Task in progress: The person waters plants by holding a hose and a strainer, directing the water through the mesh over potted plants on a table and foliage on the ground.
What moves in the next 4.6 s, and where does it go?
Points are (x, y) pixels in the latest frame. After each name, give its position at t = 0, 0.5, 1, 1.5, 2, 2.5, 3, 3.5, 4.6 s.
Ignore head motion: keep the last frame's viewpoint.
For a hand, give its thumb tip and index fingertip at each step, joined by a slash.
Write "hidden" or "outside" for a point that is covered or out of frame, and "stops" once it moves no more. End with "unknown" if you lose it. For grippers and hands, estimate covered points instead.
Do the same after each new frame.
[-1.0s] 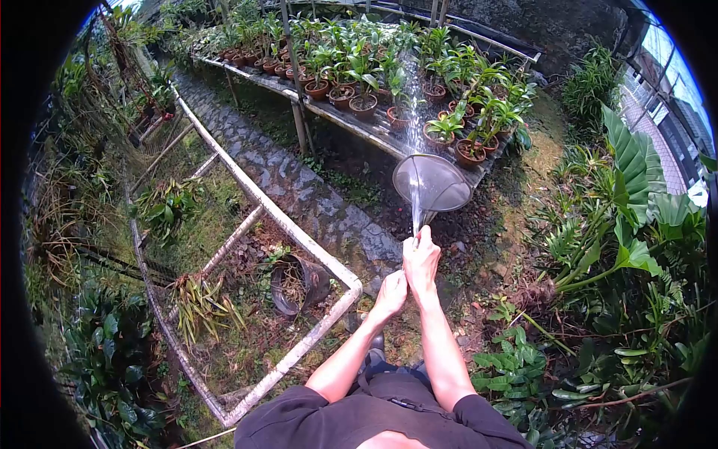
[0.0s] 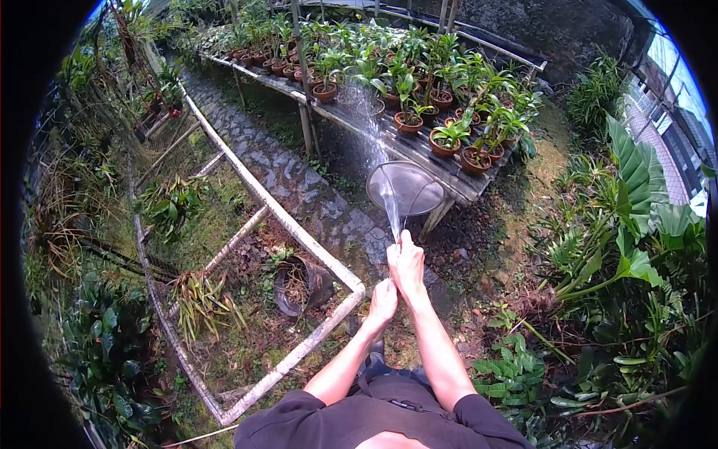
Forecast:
round metal mesh strainer: (405, 189) (440, 189) (426, 196) (457, 196) (473, 207) (466, 217) (498, 228) (512, 237) (466, 216)
thin water hose: (397, 251) (420, 248) (411, 254) (431, 253) (443, 260) (438, 268) (462, 275) (474, 281) (439, 265)
left hand: (392, 278)/(396, 291) (412, 274)/(412, 285) (404, 281)/(406, 295) (422, 275)/(422, 289) (431, 280)/(426, 295) (426, 288)/(423, 302) (447, 292)/(441, 306) (460, 296)/(454, 310) (427, 285)/(423, 301)
right hand: (396, 244)/(401, 243) (422, 240)/(425, 240) (411, 247)/(415, 248) (434, 244)/(437, 245) (445, 250)/(448, 253) (441, 260)/(444, 262) (465, 266)/(469, 268) (477, 272)/(481, 277) (441, 257)/(444, 260)

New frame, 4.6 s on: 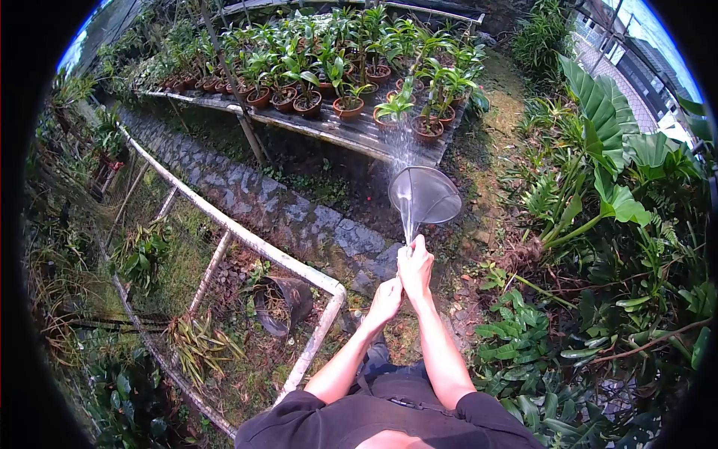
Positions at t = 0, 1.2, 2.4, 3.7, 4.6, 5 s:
round metal mesh strainer: (424, 196) (424, 146) (362, 97) (359, 103) (359, 110) (372, 101)
thin water hose: (407, 254) (410, 217) (351, 203) (351, 205) (353, 209) (358, 206)
left hand: (400, 277)/(401, 294) (402, 245)/(404, 259) (349, 236)/(355, 224) stops
right hand: (407, 246)/(412, 248) (406, 205)/(414, 209) (340, 188)/(353, 195) (338, 191)/(352, 198) (341, 194)/(354, 201) (345, 191)/(360, 199)

